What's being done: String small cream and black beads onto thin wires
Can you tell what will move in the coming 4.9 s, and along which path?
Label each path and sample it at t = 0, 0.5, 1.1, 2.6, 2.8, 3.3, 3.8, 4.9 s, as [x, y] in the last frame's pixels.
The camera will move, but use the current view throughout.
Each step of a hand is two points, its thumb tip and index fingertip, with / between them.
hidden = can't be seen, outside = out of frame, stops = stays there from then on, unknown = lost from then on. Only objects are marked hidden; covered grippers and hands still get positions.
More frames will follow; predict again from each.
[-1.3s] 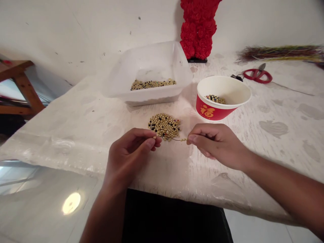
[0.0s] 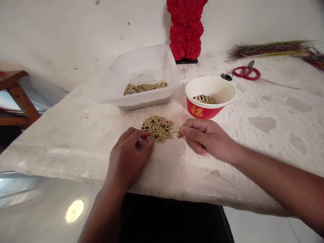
thin wire with cream beads: [174, 131] [173, 132] [172, 134] [171, 135] [171, 135] [171, 131] [169, 141] [166, 143]
small cream bead: hidden hidden hidden [146, 133] [148, 134] [144, 134] [144, 140] [148, 142]
left hand: [152, 141]/[151, 136] [152, 138]/[152, 136] [152, 138]/[153, 135] [145, 136]/[146, 133] [145, 135]/[147, 133] [142, 134]/[140, 135] [144, 141]/[141, 139] [148, 145]/[144, 142]
right hand: [181, 129]/[180, 139] [180, 130]/[179, 139] [179, 131]/[178, 140] [178, 132]/[178, 141] [178, 132]/[179, 141] [179, 129]/[178, 139] [176, 138]/[179, 147] [174, 139]/[179, 149]

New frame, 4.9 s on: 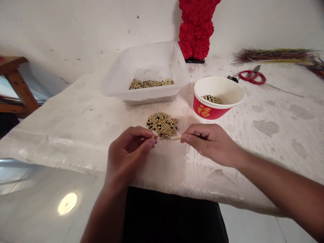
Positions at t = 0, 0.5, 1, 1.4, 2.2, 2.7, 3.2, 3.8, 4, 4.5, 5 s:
thin wire with cream beads: [173, 139] [181, 127] [181, 130] [177, 137] [173, 139] [174, 139] [174, 140] [174, 140] [174, 141] [176, 135] [172, 142]
small cream bead: hidden hidden hidden [158, 135] [154, 137] [155, 138] [154, 137] [154, 138] [155, 138] [154, 141] [152, 140]
left hand: [155, 139]/[151, 137] [162, 139]/[159, 136] [160, 139]/[163, 138] [156, 138]/[157, 135] [152, 138]/[151, 136] [153, 139]/[152, 136] [154, 138]/[152, 136] [154, 139]/[152, 136] [154, 140]/[152, 137] [152, 139]/[149, 135] [151, 140]/[147, 135]
right hand: [182, 136]/[185, 146] [191, 125]/[187, 134] [190, 127]/[187, 137] [187, 133]/[188, 143] [183, 135]/[186, 145] [183, 136]/[186, 145] [184, 136]/[187, 146] [184, 135]/[187, 145] [184, 136]/[186, 145] [186, 133]/[186, 143] [183, 138]/[186, 148]

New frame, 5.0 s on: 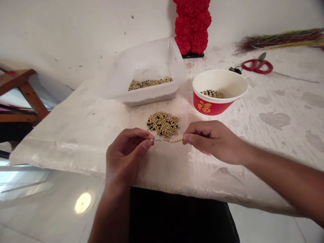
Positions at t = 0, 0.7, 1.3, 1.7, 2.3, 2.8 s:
left hand: [150, 140]/[146, 135] [151, 141]/[147, 136] [153, 142]/[149, 136] [155, 144]/[151, 137] [155, 140]/[154, 139] [154, 139]/[154, 141]

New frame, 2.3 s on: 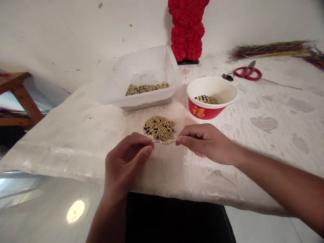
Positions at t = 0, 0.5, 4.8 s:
thin wire with cream beads: [166, 143] [165, 142] [171, 130]
right hand: [177, 139]/[178, 147] [177, 140]/[180, 145] [181, 128]/[181, 137]

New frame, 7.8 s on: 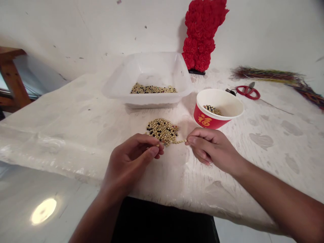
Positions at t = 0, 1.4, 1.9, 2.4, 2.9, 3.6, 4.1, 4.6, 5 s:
thin wire with cream beads: [177, 142] [174, 144] [174, 145] [174, 144] [171, 146] [181, 137] [180, 137] [177, 142] [175, 142]
left hand: [157, 147]/[157, 144] [157, 148]/[152, 146] [157, 147]/[152, 145] [155, 148]/[152, 146] [157, 147]/[156, 145] [157, 142]/[158, 139] [157, 142]/[159, 142] [151, 138]/[149, 137] [153, 142]/[152, 140]

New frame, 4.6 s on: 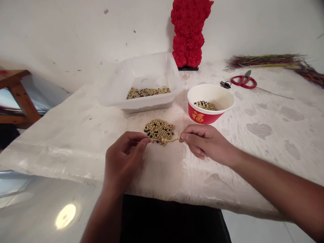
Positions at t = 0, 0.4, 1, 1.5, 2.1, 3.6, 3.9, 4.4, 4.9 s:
thin wire with cream beads: [172, 140] [171, 141] [170, 141] [169, 142] [169, 142] [174, 134] [174, 134] [172, 139] [171, 140]
left hand: [147, 140]/[146, 139] [149, 143]/[148, 142] [150, 146]/[149, 144] [149, 146]/[149, 144] [149, 146]/[149, 144] [155, 142]/[153, 142] [152, 140]/[152, 138] [148, 139]/[147, 136] [150, 140]/[148, 137]

